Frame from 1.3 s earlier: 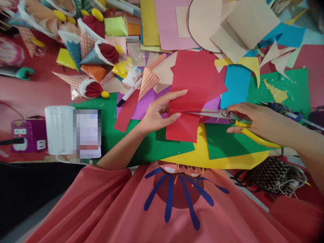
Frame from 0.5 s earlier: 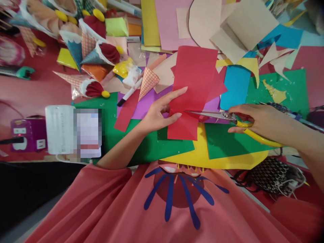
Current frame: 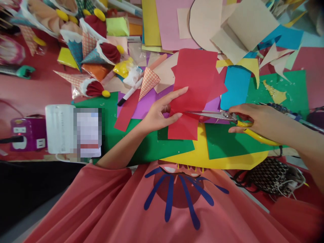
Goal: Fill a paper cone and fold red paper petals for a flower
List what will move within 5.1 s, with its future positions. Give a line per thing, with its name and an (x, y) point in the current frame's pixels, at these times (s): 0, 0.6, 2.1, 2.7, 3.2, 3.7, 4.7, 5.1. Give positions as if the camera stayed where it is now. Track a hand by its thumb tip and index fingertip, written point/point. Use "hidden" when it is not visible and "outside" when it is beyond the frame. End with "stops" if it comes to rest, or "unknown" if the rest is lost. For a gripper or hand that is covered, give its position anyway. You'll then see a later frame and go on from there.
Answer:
scissors with red and yellow handles: (231, 117) (227, 119) (223, 120) (224, 120) (222, 120) (227, 98) (224, 82) (224, 82)
small red paper square: (183, 126) (184, 127) (185, 129) (184, 129) (185, 129) (180, 114) (179, 116) (182, 105)
red paper rectangle: (193, 80) (195, 79) (197, 82) (198, 81) (197, 82) (178, 70) (175, 75) (175, 75)
left hand: (183, 117)/(187, 89) (184, 119)/(188, 90) (186, 120)/(192, 93) (187, 119)/(194, 93) (188, 120)/(195, 95) (176, 105)/(178, 80) (176, 103)/(162, 62) (172, 96)/(170, 75)
right hand: (228, 132)/(223, 114) (222, 131)/(219, 114) (217, 134)/(216, 117) (218, 133)/(216, 118) (218, 134)/(215, 118) (220, 107)/(226, 97) (196, 102)/(194, 97) (189, 105)/(188, 87)

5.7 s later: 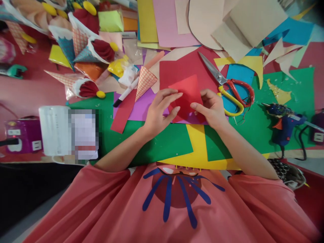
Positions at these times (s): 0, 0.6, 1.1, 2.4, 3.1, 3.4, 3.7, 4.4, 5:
small red paper square: (184, 98) (182, 106) (174, 101) (175, 106) (176, 106) (176, 106) (176, 106) (183, 103) (181, 104)
left hand: (179, 108)/(183, 94) (180, 115)/(188, 90) (178, 100)/(184, 93) (182, 107)/(177, 103) (183, 108)/(178, 105) (183, 109)/(177, 106) (184, 108)/(178, 105) (182, 102)/(172, 106) (180, 102)/(171, 106)
right hand: (188, 102)/(191, 98) (185, 113)/(178, 112) (193, 104)/(191, 105) (186, 106)/(187, 109) (186, 106)/(188, 110) (185, 107)/(187, 111) (183, 106)/(188, 110) (191, 100)/(196, 105) (190, 103)/(195, 107)

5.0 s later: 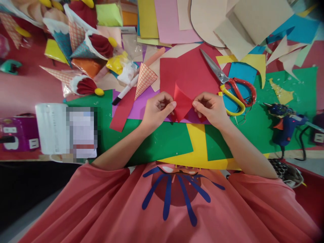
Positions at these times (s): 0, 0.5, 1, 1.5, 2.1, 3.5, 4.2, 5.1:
small red paper square: (182, 103) (183, 104) (181, 106) (180, 109) (179, 109) (178, 106) (179, 102) (183, 98)
left hand: (181, 101)/(172, 105) (180, 100)/(172, 104) (180, 101)/(168, 109) (178, 99)/(167, 106) (175, 96)/(166, 101) (182, 102)/(172, 109) (184, 105)/(174, 111) (187, 106)/(174, 114)
right hand: (191, 102)/(196, 106) (191, 103)/(196, 106) (189, 105)/(195, 108) (188, 107)/(194, 109) (188, 109)/(193, 110) (186, 106)/(191, 110) (187, 102)/(193, 109) (193, 99)/(197, 106)

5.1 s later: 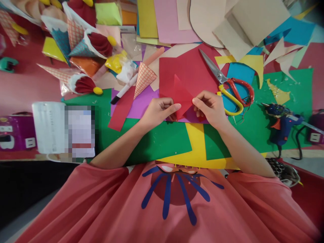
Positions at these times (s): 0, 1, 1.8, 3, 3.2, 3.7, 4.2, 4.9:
small red paper square: (182, 97) (185, 93) (188, 91) (181, 117) (181, 117) (180, 121) (181, 124) (181, 125)
left hand: (186, 105)/(173, 113) (187, 108)/(175, 113) (184, 111)/(174, 116) (182, 111)/(172, 116) (183, 111)/(172, 116) (183, 115)/(172, 119) (184, 117)/(171, 121) (185, 118)/(170, 122)
right hand: (192, 98)/(196, 105) (195, 94)/(199, 103) (197, 90)/(200, 99) (184, 107)/(190, 113) (184, 107)/(190, 114) (182, 111)/(186, 111) (184, 108)/(187, 114) (186, 109)/(190, 112)

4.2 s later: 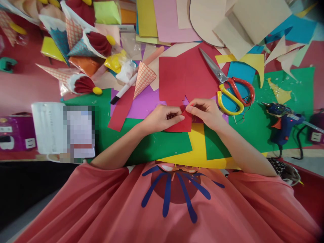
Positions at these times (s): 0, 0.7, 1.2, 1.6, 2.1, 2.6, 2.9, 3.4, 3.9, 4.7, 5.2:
small red paper square: (181, 124) (181, 125) (177, 126) (175, 127) (184, 119) (193, 113) (197, 108) (192, 109) (189, 110) (190, 112) (194, 102)
left hand: (184, 117)/(171, 121) (185, 118)/(170, 122) (185, 116)/(176, 121) (181, 117)/(173, 122) (182, 115)/(175, 121) (183, 116)/(174, 124) (185, 112)/(179, 119) (182, 112)/(182, 111) (180, 108)/(175, 113) (182, 115)/(178, 119) (183, 108)/(171, 118)
right hand: (184, 108)/(187, 114) (186, 109)/(190, 111) (182, 113)/(190, 116) (180, 115)/(185, 116) (190, 100)/(194, 107) (200, 90)/(203, 99) (208, 80)/(200, 94) (194, 100)/(192, 99) (195, 92)/(198, 99) (195, 95)/(200, 105) (204, 88)/(203, 92)

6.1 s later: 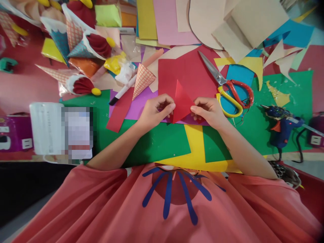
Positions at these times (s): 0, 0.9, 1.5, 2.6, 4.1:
left hand: (179, 104)/(172, 109) (177, 102)/(170, 107) (176, 105)/(178, 91) (179, 106)/(175, 87) (178, 104)/(177, 95)
right hand: (187, 107)/(194, 112) (189, 103)/(193, 107) (186, 106)/(193, 110) (187, 106)/(189, 100) (186, 112)/(183, 109)

